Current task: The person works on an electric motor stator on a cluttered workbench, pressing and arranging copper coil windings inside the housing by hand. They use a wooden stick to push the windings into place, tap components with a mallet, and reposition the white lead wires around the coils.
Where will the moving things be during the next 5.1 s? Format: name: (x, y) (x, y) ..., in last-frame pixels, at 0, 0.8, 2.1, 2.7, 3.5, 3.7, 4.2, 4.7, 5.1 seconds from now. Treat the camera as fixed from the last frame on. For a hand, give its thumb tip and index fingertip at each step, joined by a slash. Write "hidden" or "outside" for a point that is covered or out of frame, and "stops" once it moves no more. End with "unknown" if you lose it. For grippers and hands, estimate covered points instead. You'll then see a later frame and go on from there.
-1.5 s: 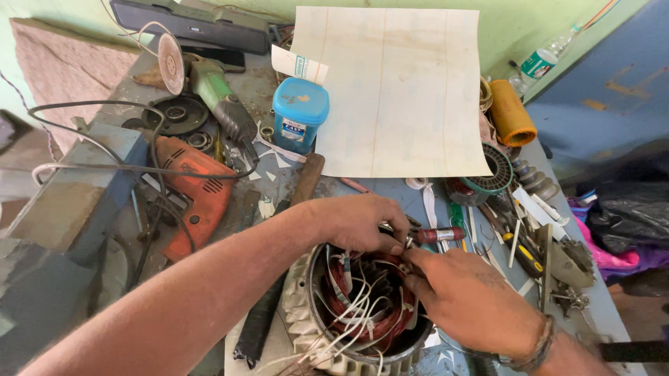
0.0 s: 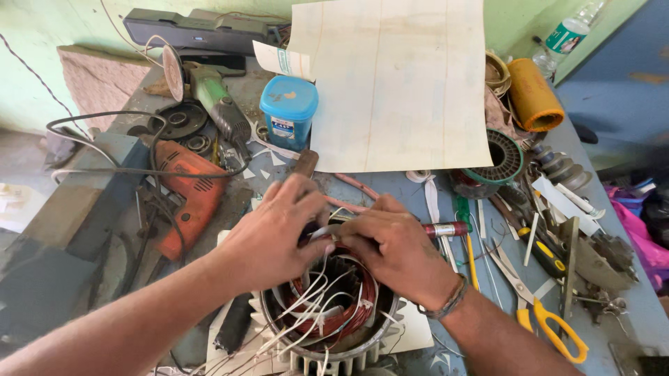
motor stator with finned housing and copper windings: (326, 301) (328, 295) (325, 304) (329, 288) (321, 286) (321, 289) stops
bunch of white-sleeved lead wires: (298, 316) (298, 316) (298, 316) (298, 316) (288, 311) (292, 309) (329, 245) (339, 230) (354, 220)
left hand: (328, 242)/(324, 223) (326, 250)/(328, 241) (380, 259)/(401, 241) (330, 260)/(331, 218) (237, 374)/(234, 369) (215, 314)/(188, 329) (336, 170)/(322, 153) (311, 148)/(317, 134) (322, 157)/(357, 155)
right hand: (345, 245)/(345, 236) (339, 238)/(345, 216) (365, 284)/(382, 265) (329, 239)/(323, 203) (323, 215)/(326, 197) (331, 208)/(326, 193) (324, 235)/(318, 225) (337, 210)/(333, 190) (359, 188)/(345, 175)

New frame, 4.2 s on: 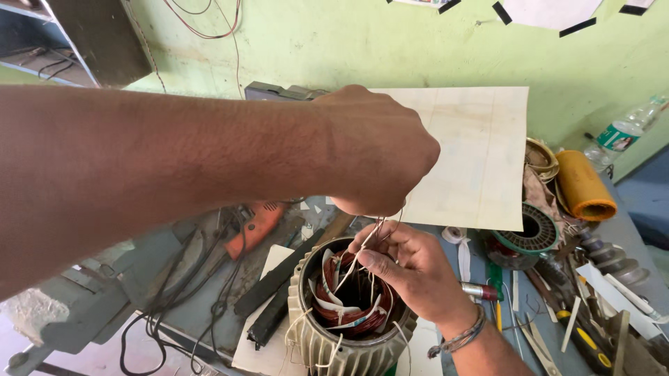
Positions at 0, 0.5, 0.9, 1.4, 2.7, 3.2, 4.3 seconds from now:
bunch of white-sleeved lead wires: (366, 245) (376, 236) (387, 232) (384, 238) (385, 251) (382, 254) (375, 253)
left hand: (380, 197)/(372, 185) (366, 178)/(371, 172) (372, 181)/(395, 187) (485, 160)/(460, 162) (477, 129)/(449, 134) (481, 125)/(456, 125) (461, 68)/(448, 116)
right hand: (362, 256)/(359, 249) (376, 238)/(375, 224) (397, 227)/(387, 216) (392, 239)/(385, 219) (374, 296)/(384, 294) (383, 293)/(390, 288) (392, 253)/(393, 248)

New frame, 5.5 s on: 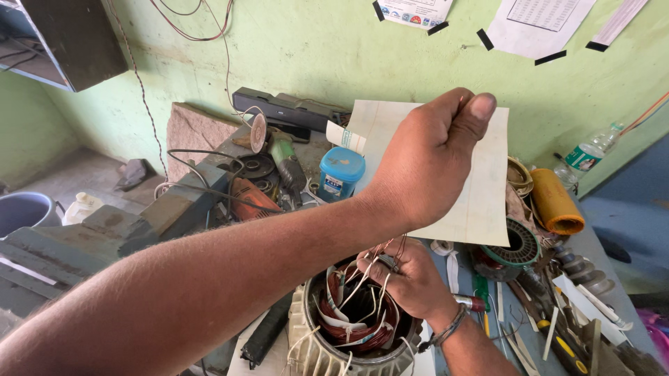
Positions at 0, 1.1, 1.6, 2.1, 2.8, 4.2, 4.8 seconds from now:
bunch of white-sleeved lead wires: (376, 266) (376, 270) (374, 269) (378, 270) (376, 273) (367, 282) (334, 313)
left hand: (490, 101)/(474, 137) (502, 102)/(476, 134) (503, 103)/(478, 133) (506, 104)/(480, 134) (554, 106)/(511, 136) (373, 239)/(384, 249) (303, 333)/(302, 295)
right hand: (360, 267)/(361, 262) (357, 278)/(371, 272) (355, 288)/(363, 282) (371, 303)/(380, 302) (393, 229)/(386, 241) (425, 239)/(407, 243) (423, 250)/(400, 256)

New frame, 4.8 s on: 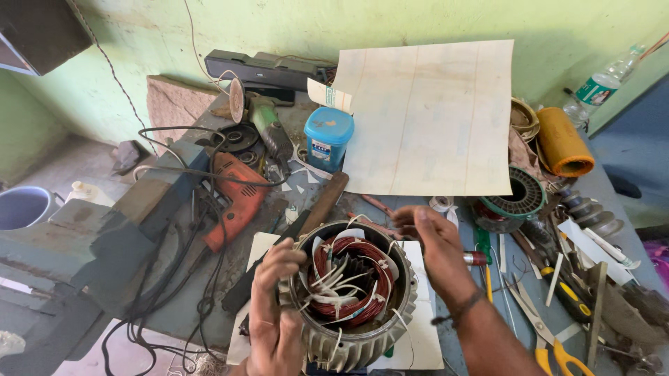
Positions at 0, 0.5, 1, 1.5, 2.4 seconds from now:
bunch of white-sleeved lead wires: (324, 284) (321, 263) (322, 297) (308, 300) (321, 295)
red-headed mallet: (471, 258) (471, 258) (471, 258) (471, 258) (609, 202)
left hand: (292, 308)/(290, 268) (275, 237)/(312, 205) outside/(290, 369) (264, 335)/(279, 333) (298, 363)/(297, 342)
right hand: (418, 208)/(395, 216) (427, 260)/(404, 251) (457, 329)/(457, 309) (551, 325)/(540, 325) (588, 281)/(581, 268)

